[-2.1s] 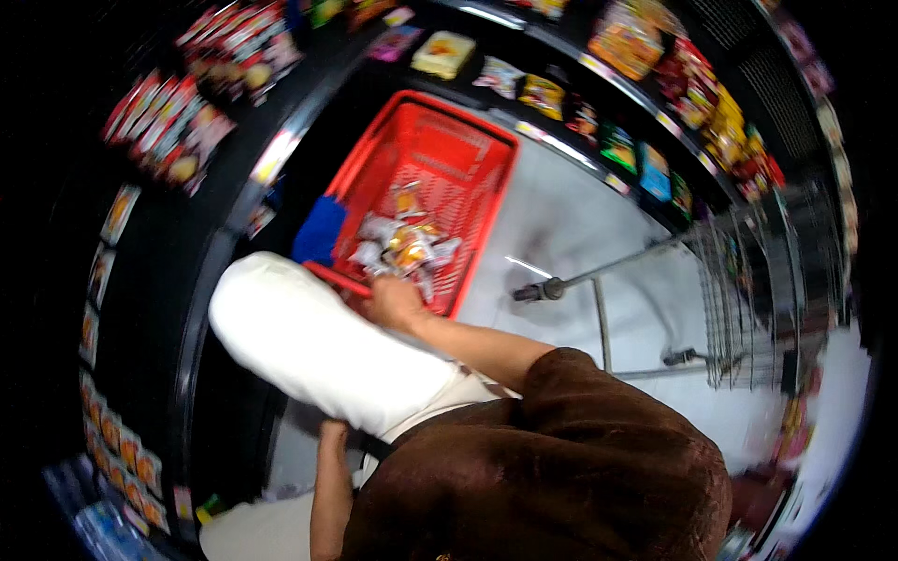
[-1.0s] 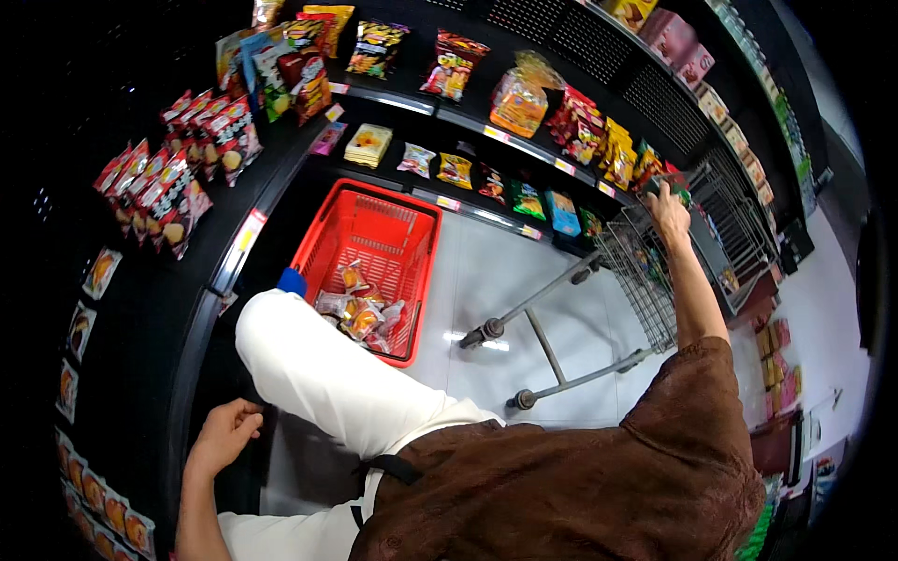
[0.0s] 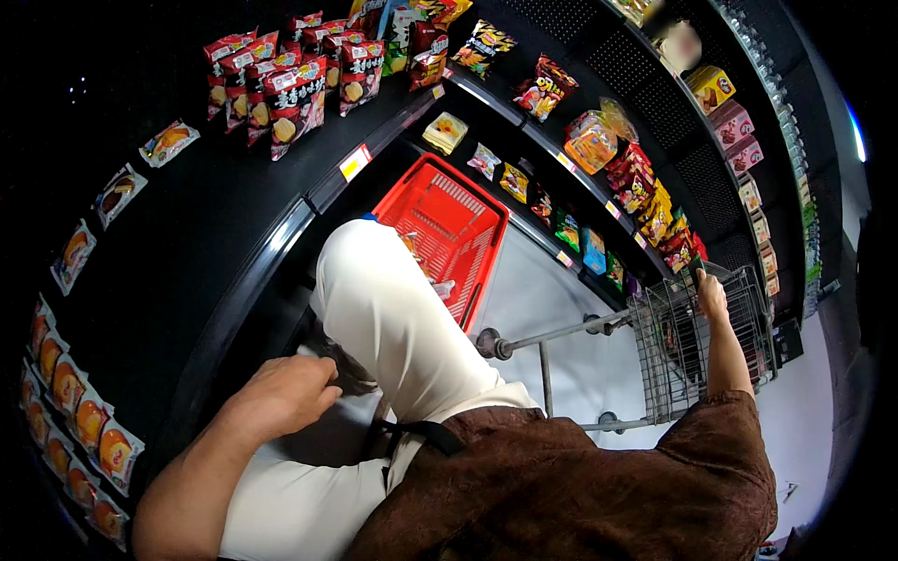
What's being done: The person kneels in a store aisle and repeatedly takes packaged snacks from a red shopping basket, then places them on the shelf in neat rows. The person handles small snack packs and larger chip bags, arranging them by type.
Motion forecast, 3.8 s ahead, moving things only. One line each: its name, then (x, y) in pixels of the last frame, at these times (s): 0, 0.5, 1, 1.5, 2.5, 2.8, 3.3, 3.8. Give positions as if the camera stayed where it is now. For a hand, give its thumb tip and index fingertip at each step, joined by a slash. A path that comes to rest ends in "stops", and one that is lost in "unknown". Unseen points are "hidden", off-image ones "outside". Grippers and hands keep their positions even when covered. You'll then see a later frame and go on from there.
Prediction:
metal shopping cart: (690, 341) (701, 389) (706, 435) (710, 451) (733, 410) (733, 410) hidden hidden
left hand: (335, 393)/(324, 385) (341, 403)/(330, 392) (324, 387)/(312, 380) (311, 384)/(298, 375) (297, 401)/(283, 394) (295, 415)/(281, 407) (295, 409)/(279, 409) (295, 385)/(285, 390)
right hand: (697, 270)/(700, 279) (714, 313)/(718, 329) (729, 363)/(728, 380) (733, 393)/(732, 409) (416, 324)/(418, 296) (412, 323)/(407, 308) (392, 301)/(396, 299) (376, 280)/(376, 274)

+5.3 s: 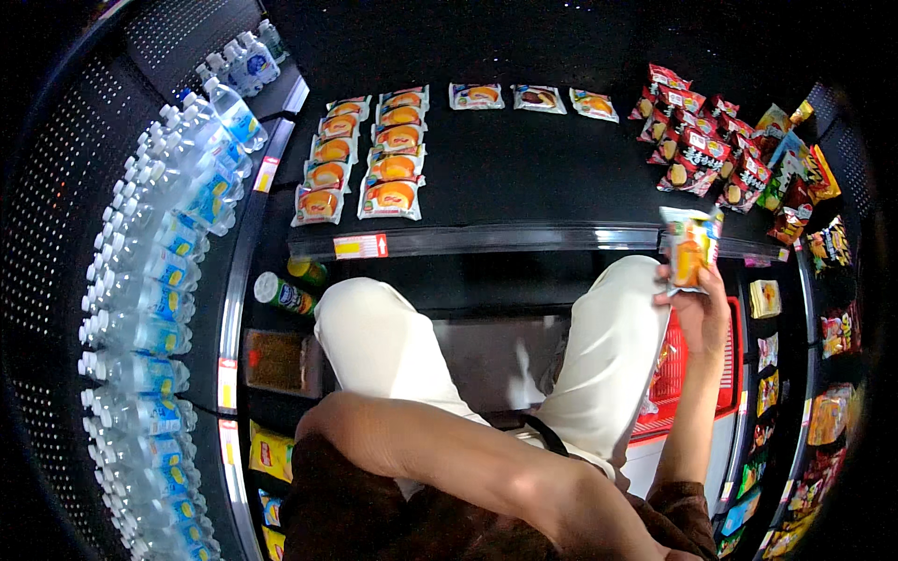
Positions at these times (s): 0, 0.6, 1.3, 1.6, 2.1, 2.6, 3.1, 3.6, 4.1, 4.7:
orange cake snack pack: (689, 248) (558, 194) (483, 133) (481, 123) (476, 120) stops
left hand: (672, 530)/(698, 541) (526, 193)/(522, 173) (466, 135)/(456, 131) (469, 130)/(451, 122) (468, 131)/(453, 116) (486, 143)/(481, 118) (487, 147)/(479, 118) (482, 145)/(475, 117) (479, 147)/(466, 120) (507, 175)/(503, 157)
right hand: (706, 271)/(687, 240) (573, 200)/(558, 194) (494, 144)/(505, 141) (495, 130)/(508, 121) (500, 121)/(513, 110) (497, 115)/(497, 102) (491, 115)/(490, 103) (502, 116)/(509, 100) (496, 125)/(500, 117) (610, 116)/(605, 104)

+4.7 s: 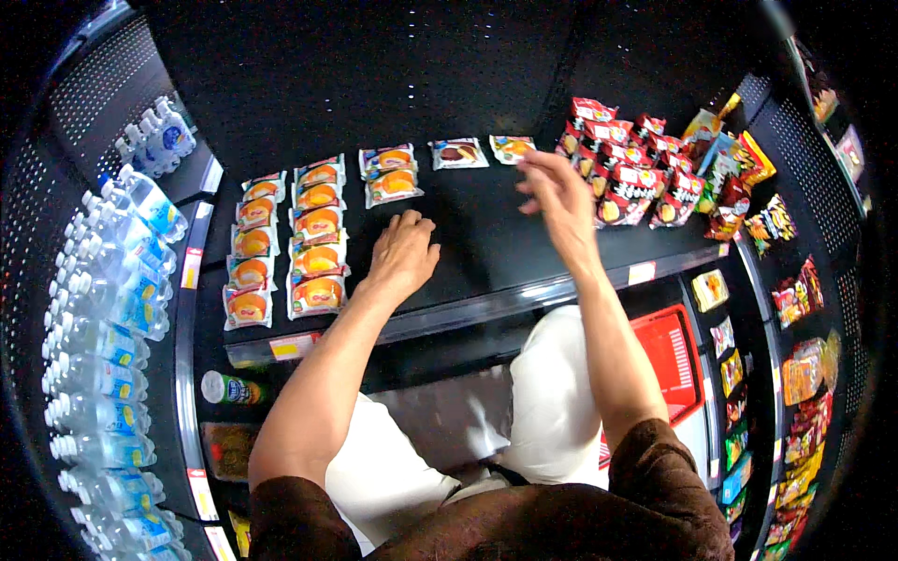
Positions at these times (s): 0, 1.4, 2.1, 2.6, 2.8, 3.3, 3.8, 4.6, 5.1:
orange cake snack pack: hidden (628, 375) (494, 247) (410, 221) (402, 218) (397, 210) stops
left hand: (431, 247)/(424, 227) (436, 274)/(431, 244) (461, 248)/(459, 241) (388, 232)/(373, 226) (380, 228)/(374, 225) (380, 220)/(371, 218) (387, 220)/(372, 210) (444, 279)/(445, 264) (439, 279)/(437, 266)
right hand: (535, 174)/(528, 160) (625, 383)/(634, 374) (498, 269)/(510, 221) (421, 233)/(441, 209) (411, 231)/(428, 213) (411, 222)/(426, 201) (422, 214)/(433, 197) (600, 390)/(604, 383) (570, 425)/(573, 420)

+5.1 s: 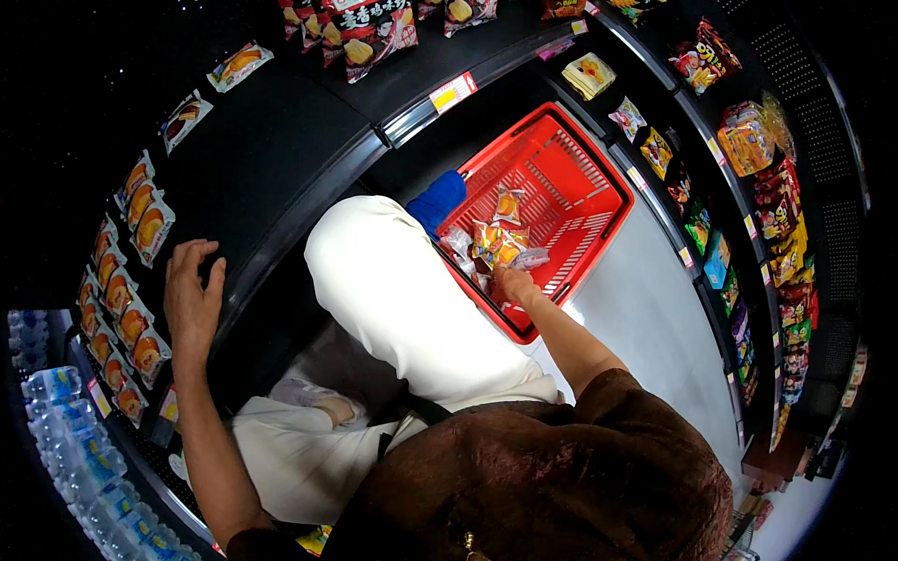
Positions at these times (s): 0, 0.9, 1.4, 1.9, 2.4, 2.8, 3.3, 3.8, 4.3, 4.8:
orange cake snack pack with red trim: hidden (356, 147) (183, 242) (183, 246) (182, 245) (181, 246) (185, 243) (174, 249) (164, 260) (164, 260)
left hand: (215, 262)/(211, 248) (210, 250)/(213, 228) (173, 269)/(165, 261) (179, 267)/(167, 266) (172, 259)/(155, 253) (173, 258)/(156, 255) (178, 256)/(157, 252) (167, 263)/(149, 256) (249, 284)/(236, 251) (252, 286)/(240, 251)
right hand: (495, 282)/(497, 274) (386, 164)/(380, 99) (190, 239)/(189, 187) (188, 234)/(189, 185) (190, 233)/(192, 196) (188, 233)/(185, 199) (188, 233)/(186, 198) (176, 220)/(185, 188) (426, 111)/(418, 97) (526, 258)/(527, 241)

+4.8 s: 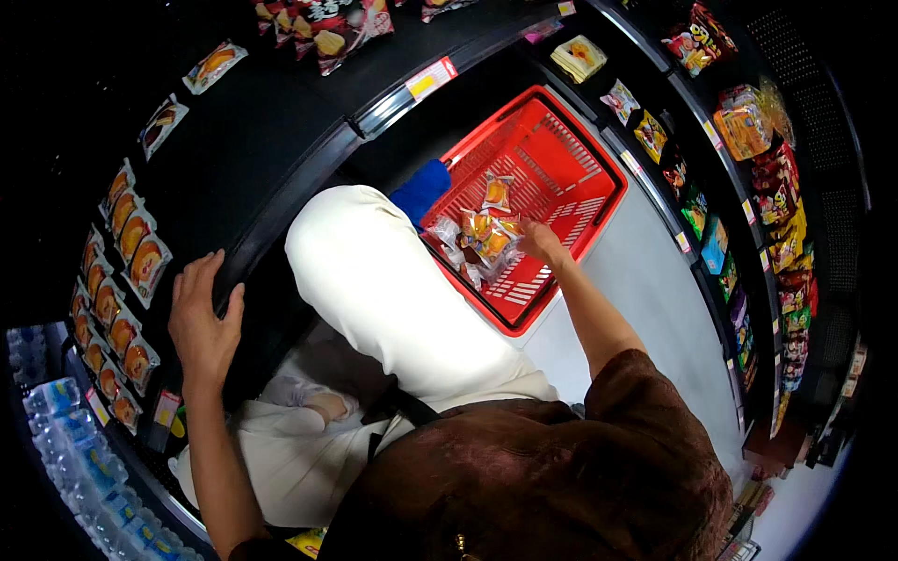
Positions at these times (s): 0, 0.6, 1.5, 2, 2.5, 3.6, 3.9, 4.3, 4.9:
red shopping basket: (528, 205) (528, 205) (528, 205) (528, 205) (528, 205) (528, 205) (528, 205) (542, 185) (561, 160)
orange cake snack pack with gold trim: hidden (500, 243) (233, 243) (157, 305) (169, 297) stops
left hand: (233, 288)/(220, 253) (234, 291)/(218, 255) (272, 319)/(268, 279) (173, 322)/(183, 309) (166, 319)/(159, 312) (196, 320)/(188, 302) (218, 306)/(221, 293) (263, 278)/(268, 268) (390, 325)/(387, 315)
right hand: (517, 246)/(519, 228) (513, 259)/(511, 249) (249, 230)/(251, 218) (176, 292)/(170, 256) (187, 284)/(199, 251) (432, 175)/(433, 153) (455, 265)/(460, 256) (475, 247)/(486, 234) (508, 196)/(519, 183)

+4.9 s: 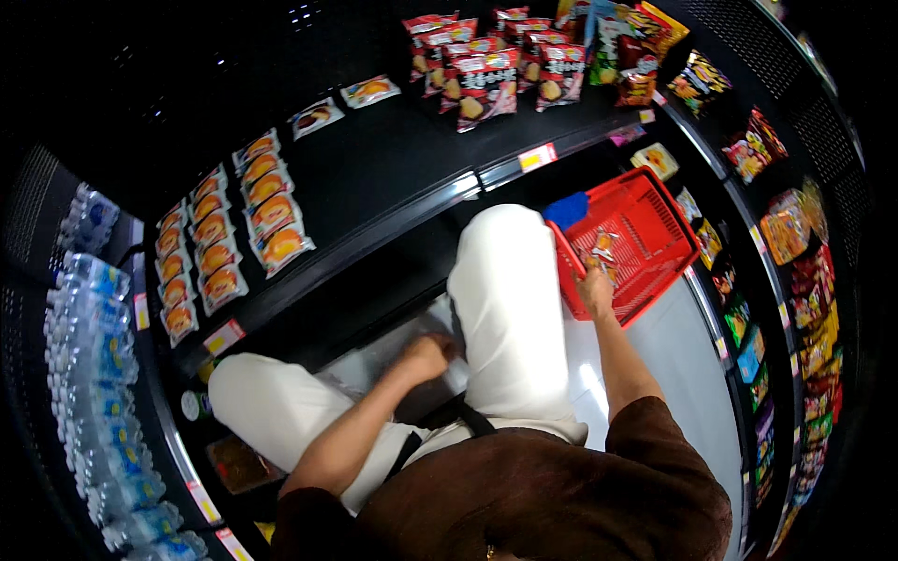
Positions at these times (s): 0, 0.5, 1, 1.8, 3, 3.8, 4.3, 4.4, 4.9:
red shopping basket: (624, 245) (624, 241) (632, 227) (638, 227) (640, 217) stops
orange and white cake snack pack: hidden hidden hidden hidden (613, 243) (439, 130) (349, 131) (340, 136) (326, 140)
left hand: (452, 353)/(451, 345) (490, 410)/(494, 413) (524, 397)/(524, 396) (471, 356)/(469, 352) (481, 227)/(484, 221) (454, 143)/(440, 134) (337, 138)/(322, 147) (327, 142)/(311, 151) (308, 154)/(303, 153)
right hand: (576, 275)/(587, 266) (582, 288)/(588, 277) (594, 284)/(594, 291) (565, 283)/(572, 286) (629, 239)/(613, 241) (468, 143)/(466, 117) (378, 123)/(381, 125) (366, 131)/(371, 132) (343, 139)/(349, 129)

